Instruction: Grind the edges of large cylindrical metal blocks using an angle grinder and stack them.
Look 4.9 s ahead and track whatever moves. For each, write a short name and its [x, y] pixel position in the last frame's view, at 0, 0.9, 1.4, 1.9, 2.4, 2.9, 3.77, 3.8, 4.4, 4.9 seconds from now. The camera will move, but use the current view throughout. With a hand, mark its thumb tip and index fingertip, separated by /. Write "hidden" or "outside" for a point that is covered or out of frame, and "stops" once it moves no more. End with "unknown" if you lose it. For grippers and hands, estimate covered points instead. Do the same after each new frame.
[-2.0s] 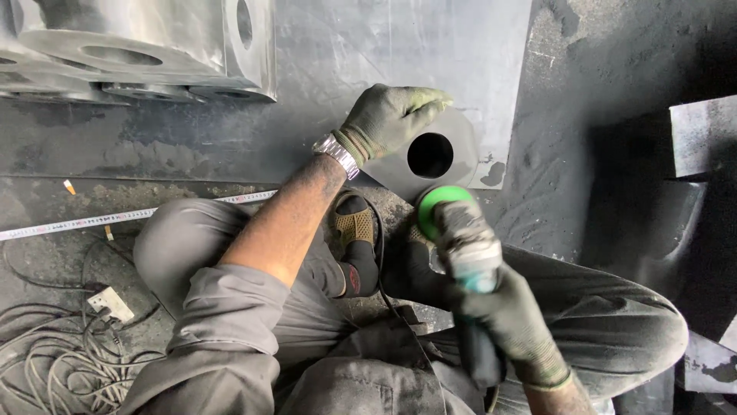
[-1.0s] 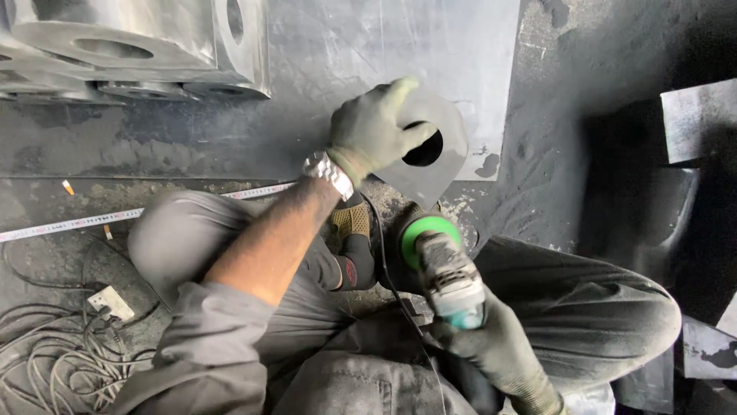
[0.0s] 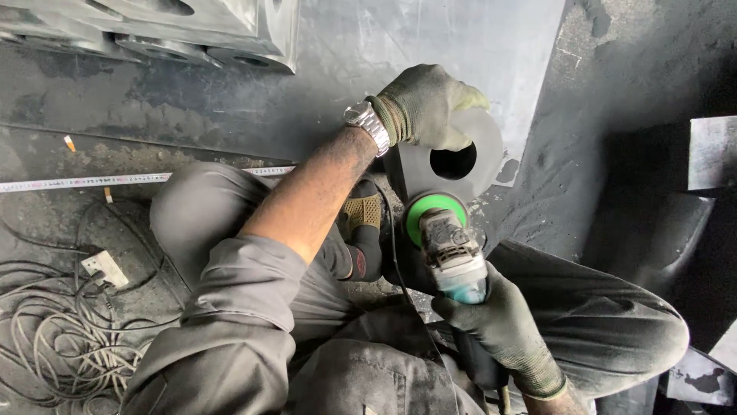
angle grinder with green disc: [461, 280] [471, 269] [473, 276] [474, 283] [481, 280] [486, 273] [518, 252] [515, 263] [497, 297] [531, 300]
left hand: [461, 141]/[484, 99] [471, 108]/[476, 103] [469, 109]/[475, 103] [466, 107]/[472, 101] [467, 105]/[471, 98] [465, 102]/[470, 97] [455, 99]/[461, 100] [457, 99]/[463, 100] [454, 97]/[457, 100] [434, 148]/[428, 67]
right hand: [449, 308]/[456, 268] [466, 296]/[468, 259] [467, 303]/[468, 265] [473, 314]/[471, 271] [476, 308]/[474, 271] [476, 303]/[474, 265] [509, 289]/[509, 251] [506, 290]/[507, 254] [483, 325]/[485, 295] [511, 324]/[510, 307]

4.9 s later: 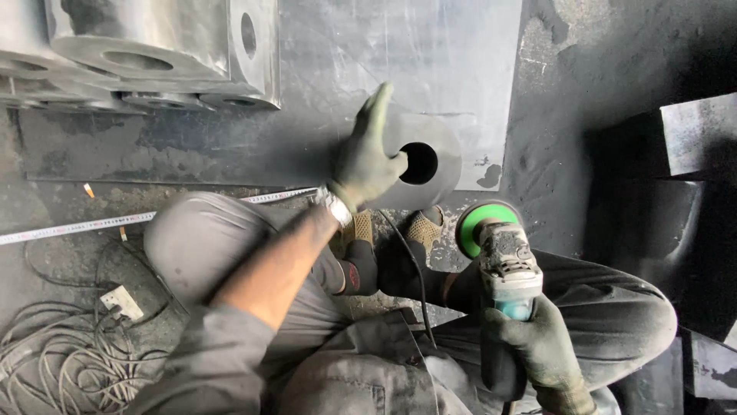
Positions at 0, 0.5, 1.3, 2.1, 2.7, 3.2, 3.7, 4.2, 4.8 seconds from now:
angle grinder with green disc: [508, 290] [496, 293] [474, 277] [490, 269] [503, 252] [498, 249] [502, 267] [493, 277] [509, 261]
gray D-shaped metal block with round bore: [415, 161] [430, 182] [429, 176] [429, 172] [428, 175] [426, 171] stops
left hand: [401, 155]/[384, 83] [445, 164]/[465, 107] [443, 134]/[446, 119] [438, 127]/[440, 116] [436, 129]/[439, 119] [431, 125]/[436, 114] [430, 128]/[435, 116] [427, 125]/[433, 113] [424, 126]/[429, 117]
right hand: [489, 316]/[490, 300] [477, 308]/[480, 291] [465, 298]/[466, 273] [481, 295]/[478, 268] [490, 284]/[486, 254] [488, 281]/[485, 247] [487, 294]/[487, 264] [477, 302]/[477, 273] [493, 281]/[495, 263]

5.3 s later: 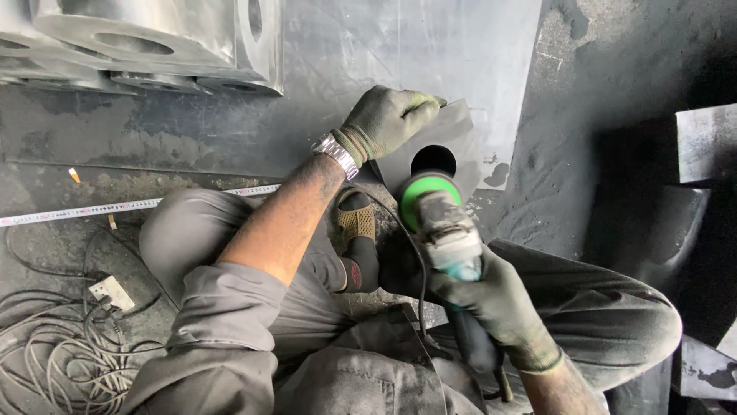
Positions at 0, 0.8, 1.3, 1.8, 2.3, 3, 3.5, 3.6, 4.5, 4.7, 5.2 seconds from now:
angle grinder with green disc: [455, 259] [556, 290] [473, 295] [506, 270] [506, 270] [494, 276] [476, 282] [472, 291] [501, 284] [494, 232] [522, 261]
left hand: [435, 109]/[437, 103] [414, 141]/[428, 96] [422, 149]/[473, 158] [445, 113]/[434, 95] [439, 112]/[436, 90] [437, 113]/[436, 93] [437, 112]/[439, 94] [438, 113]/[440, 94] [422, 98]/[429, 95] [414, 91]/[420, 100] [416, 91]/[423, 102]
right hand: [448, 290]/[447, 255] [539, 299]/[540, 288] [458, 317]/[461, 280] [493, 299]/[489, 272] [493, 299]/[492, 276] [483, 296]/[483, 271] [478, 307]/[472, 279] [470, 318]/[464, 289] [488, 304]/[487, 276] [486, 257]/[483, 237] [513, 275]/[509, 258]

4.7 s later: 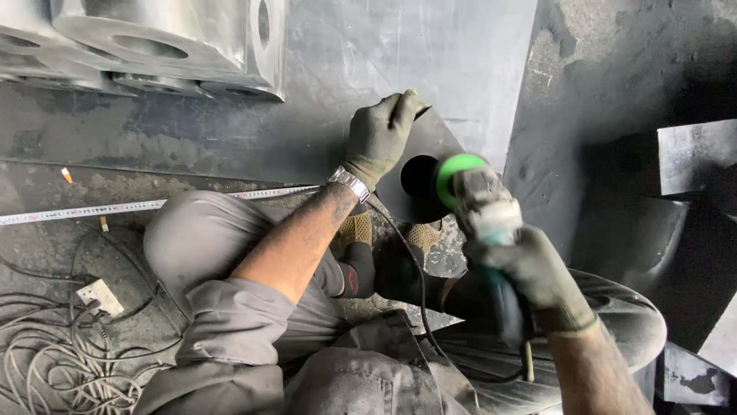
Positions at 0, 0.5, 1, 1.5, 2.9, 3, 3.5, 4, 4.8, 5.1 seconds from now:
angle grinder with green disc: [489, 233] [517, 262] [526, 254] [526, 258] [564, 301] [565, 296] [569, 301] [561, 290] [585, 294] [567, 284]
gray D-shaped metal block with round bore: [423, 171] [423, 171] [424, 169] [429, 168] [462, 195] [463, 196] [433, 166] [427, 158] [458, 158] [462, 165]
left hand: [411, 94]/[417, 103] [414, 94]/[420, 105] [412, 93]/[417, 105] [409, 92]/[414, 103] [429, 190]/[410, 163] [445, 216]/[421, 189] [394, 173]/[360, 169] [425, 182]/[407, 152] [511, 190]/[508, 182] [486, 201]/[498, 190]
right hand: [482, 258]/[478, 238] [508, 276]/[503, 259] [522, 269]/[512, 254] [513, 267]/[506, 265] [570, 303]/[560, 287] [569, 300]/[557, 284] [571, 304]/[555, 290] [564, 297]/[547, 285] [604, 309]/[578, 282] [583, 292]/[566, 271]

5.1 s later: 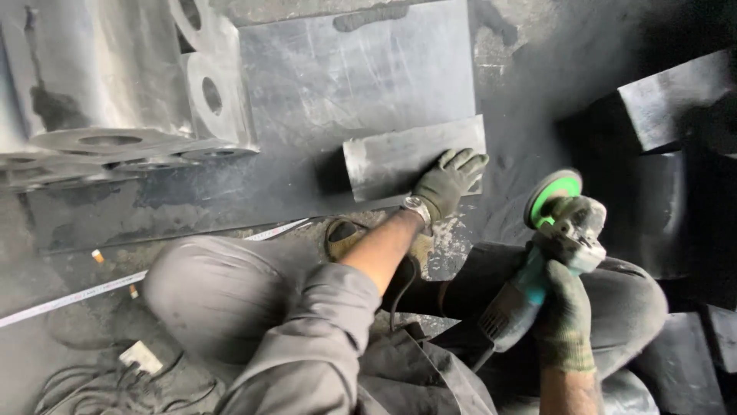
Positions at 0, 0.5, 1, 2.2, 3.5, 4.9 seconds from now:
angle grinder with green disc: [546, 261] [401, 213] [352, 208] [480, 188] [452, 163] [560, 189]
left hand: [467, 184]/[479, 170] [393, 258]/[402, 243] [352, 238]/[355, 227] [408, 190]/[390, 186] [377, 189]/[345, 184] [384, 182]/[345, 168]
right hand: [559, 268]/[546, 247] [386, 226]/[392, 210] [330, 211]/[344, 201] [464, 183]/[464, 181] [434, 161]/[436, 159] [569, 176]/[559, 176]

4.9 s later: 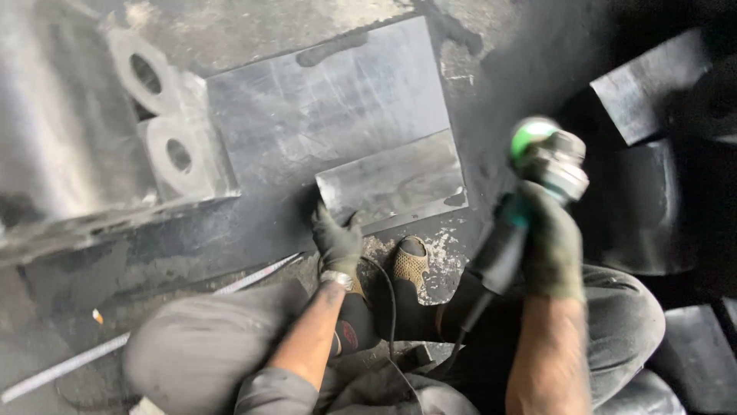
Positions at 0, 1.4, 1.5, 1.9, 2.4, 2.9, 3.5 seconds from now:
angle grinder with green disc: [527, 202] [548, 303] [534, 298] [540, 289] [527, 274] [534, 264] [440, 305]
gray D-shaped metal block with round bore: [390, 183] [386, 216] [357, 231] [330, 246] [354, 226] [369, 265] [300, 279]
left hand: [363, 211]/[324, 202] [367, 222]/[350, 217] [369, 231]/[345, 223] [378, 258]/[345, 235] [403, 254]/[372, 219] [420, 312]/[401, 263] [386, 362]/[417, 353]
right hand: [533, 188]/[525, 189] [563, 293]/[534, 278] [559, 294]/[532, 277] [548, 283]/[527, 271] [559, 320]/[539, 304] [544, 292]/[528, 284] [462, 337]/[406, 275]

